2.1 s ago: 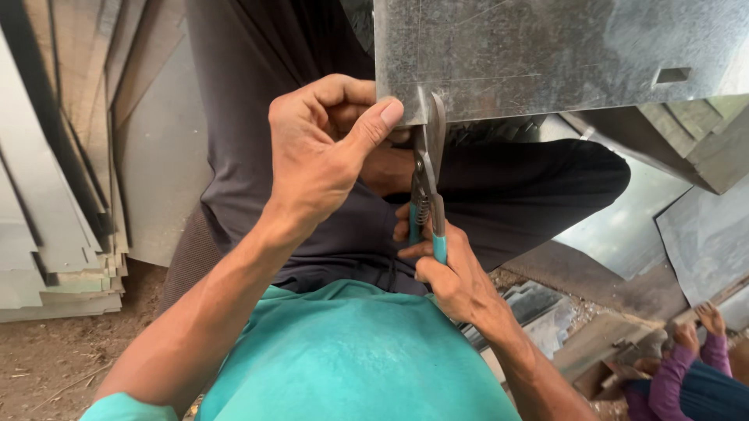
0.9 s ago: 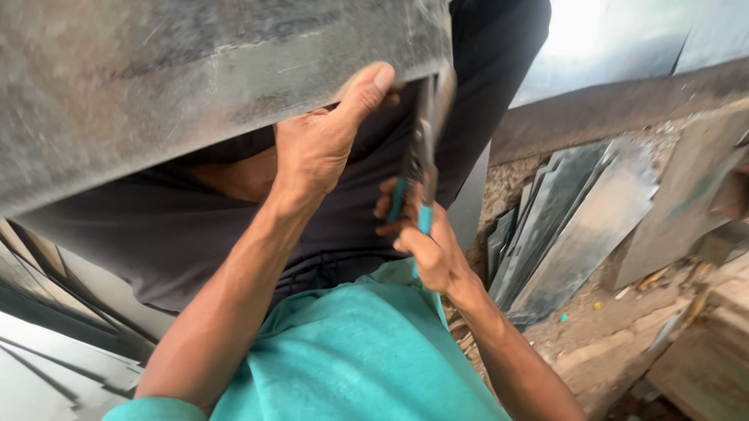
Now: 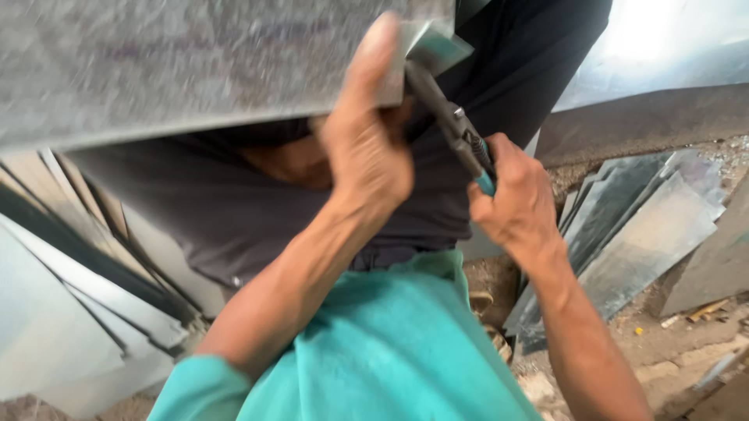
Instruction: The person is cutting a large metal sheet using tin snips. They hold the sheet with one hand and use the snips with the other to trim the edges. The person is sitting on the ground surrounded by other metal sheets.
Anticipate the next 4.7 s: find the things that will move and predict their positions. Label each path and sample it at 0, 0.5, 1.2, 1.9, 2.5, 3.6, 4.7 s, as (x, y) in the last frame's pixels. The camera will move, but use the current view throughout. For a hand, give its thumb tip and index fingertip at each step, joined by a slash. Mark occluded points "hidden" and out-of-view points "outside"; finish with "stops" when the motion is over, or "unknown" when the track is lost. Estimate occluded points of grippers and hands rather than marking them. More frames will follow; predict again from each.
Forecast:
tin snips with teal handles: (454, 123) (447, 147) (356, 148) (357, 137) (460, 142) (454, 130) (342, 155)
galvanized metal sheet with slot: (211, 64) (190, 31) outside outside (292, 24) outside outside
left hand: (396, 19)/(385, 18) outside/(22, 79) (264, 116)/(265, 102) outside/(220, 59) (452, 73)/(445, 56) (167, 58)/(164, 35) (246, 135)/(253, 130)
right hand: (476, 187)/(482, 170) (452, 205)/(450, 200) (380, 235)/(351, 190) (394, 202)/(394, 201) (446, 218)/(430, 176) (458, 197)/(455, 191) (372, 235)/(354, 203)

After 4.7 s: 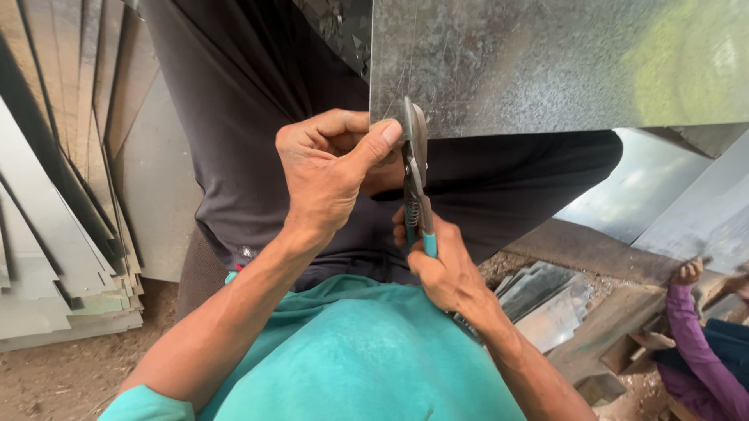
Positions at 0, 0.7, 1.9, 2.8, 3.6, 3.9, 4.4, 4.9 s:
tin snips with teal handles: (415, 181) (501, 234) (488, 217) (433, 184) (438, 185) (503, 243) (489, 219) (498, 224)
galvanized metal sheet with slot: (556, 64) (417, 85) (410, 85) (578, 105) (491, 108) (466, 109) (455, 112) (449, 42)
left hand: (383, 133)/(382, 131) (506, 148)/(478, 165) (552, 145)/(526, 127) (413, 133)/(413, 125) unknown
right hand: (417, 259)/(401, 224) (472, 280)/(462, 241) (474, 270)/(474, 259) (431, 265)/(407, 220) (446, 256)/(434, 245) (471, 289)/(462, 251) (458, 270)/(449, 250) (479, 261)/(476, 258)

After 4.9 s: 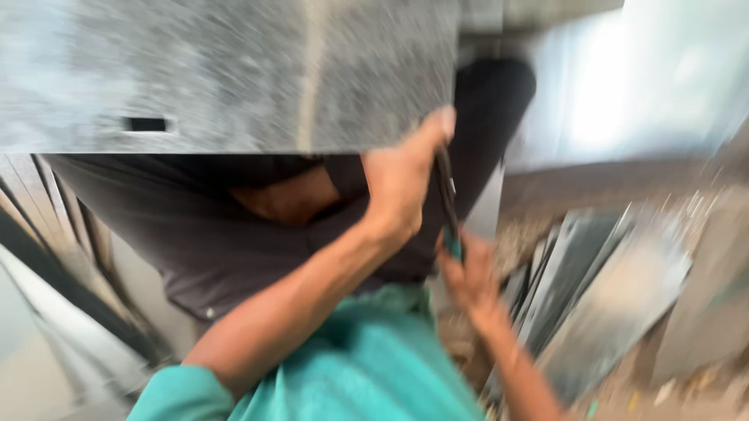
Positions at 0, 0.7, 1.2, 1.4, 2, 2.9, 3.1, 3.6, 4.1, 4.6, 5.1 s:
tin snips with teal handles: (448, 199) (415, 178) (399, 188) (386, 192) (295, 185) (308, 178) (380, 199) (399, 189) (398, 174) (398, 183) (327, 195)
galvanized metal sheet with slot: (228, 72) outside hidden hidden hidden hidden hidden hidden hidden hidden hidden
galvanized metal sheet with slot: hidden outside outside outside (327, 25) (315, 43) (241, 102) (240, 145) (225, 136) (194, 135) (364, 51)
left hand: (440, 117)/(431, 105) outside unknown
right hand: (444, 244)/(443, 242) (409, 226)/(402, 216) (393, 236)/(390, 230) (387, 241)/(384, 239) (320, 262)/(300, 226) (342, 236)/(339, 231) (384, 256)/(368, 228) (386, 255)/(376, 214) (384, 219)/(396, 222) (407, 236)/(403, 235) (351, 269)/(326, 233)

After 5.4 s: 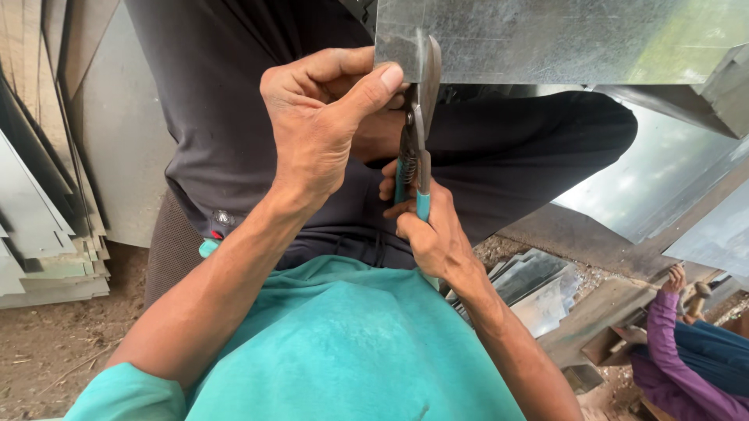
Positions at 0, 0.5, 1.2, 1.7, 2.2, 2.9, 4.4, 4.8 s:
tin snips with teal handles: (418, 134) (419, 137) (490, 192) (482, 196) (495, 189) (415, 128) (481, 165) (478, 171)
galvanized metal sheet with slot: (556, 41) (574, 56) (441, 58) (440, 2) outside (593, 23) (392, 41) (393, 19)
left hand: (382, 84)/(382, 66) outside/(379, 17) (517, 146)/(515, 130) (551, 111)/(529, 117) outside (390, 54)/(392, 42) (500, 115)/(500, 102) (545, 88)/(533, 72)
right hand: (405, 222)/(389, 175) (422, 216)/(413, 204) (456, 249)/(450, 213) (477, 244)/(476, 235) (460, 237)/(454, 236) (396, 217)/(380, 163) (450, 225)/(442, 205) (475, 223)/(476, 215)

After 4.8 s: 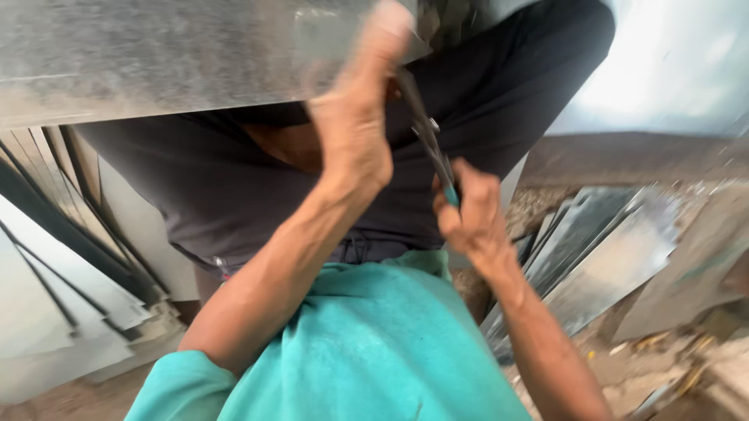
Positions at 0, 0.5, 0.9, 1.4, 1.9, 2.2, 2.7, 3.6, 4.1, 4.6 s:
tin snips with teal handles: (429, 138) (413, 132) (328, 128) (323, 125) (387, 163) (445, 155) (432, 139) (420, 116) (396, 121) (370, 110)
galvanized metal sheet with slot: (205, 56) (236, 34) outside (309, 4) (309, 48) (279, 65) (268, 64) outside hidden hidden
left hand: (394, 40)/(391, 26) outside/(20, 54) (227, 100)/(227, 88) (218, 98)/(224, 94) (245, 51)/(266, 104) (430, 78)/(432, 57) (416, 83)/(416, 66) outside outside unknown
right hand: (446, 192)/(446, 183) (419, 199)/(410, 194) (351, 219)/(329, 179) (348, 204)/(336, 188) (404, 224)/(389, 195) (421, 231)/(408, 183) (411, 206)/(401, 192) (423, 171)/(419, 167) (400, 178)/(398, 176) (388, 175)/(382, 176)

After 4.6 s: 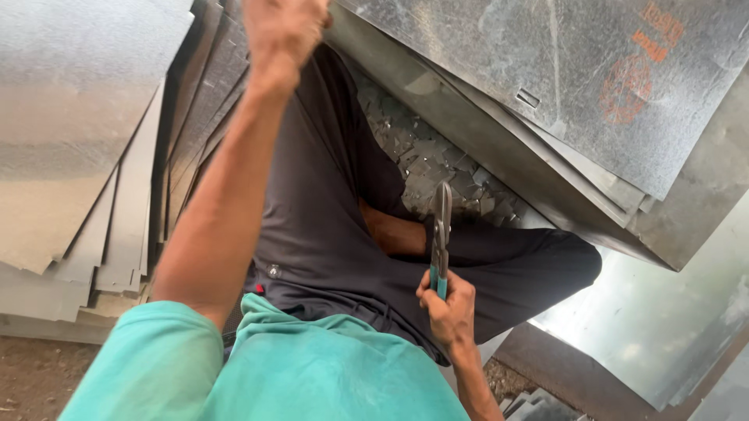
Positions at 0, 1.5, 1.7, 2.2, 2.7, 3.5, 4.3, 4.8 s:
tin snips with teal handles: (440, 243) (412, 226) (459, 284) (484, 283) (473, 279) (446, 280) (440, 246) (458, 287)
galvanized metal sheet with slot and orange stamp: hidden hidden (432, 162) (414, 179) (424, 166) (517, 177) (524, 188) (468, 169)
right hand: (429, 293)/(423, 291) (411, 287)/(406, 278) (443, 325)/(434, 294) (456, 330)/(455, 294) (465, 316)/(463, 313) (436, 339)/(427, 325) (434, 304)/(424, 292) (450, 334)/(435, 309)

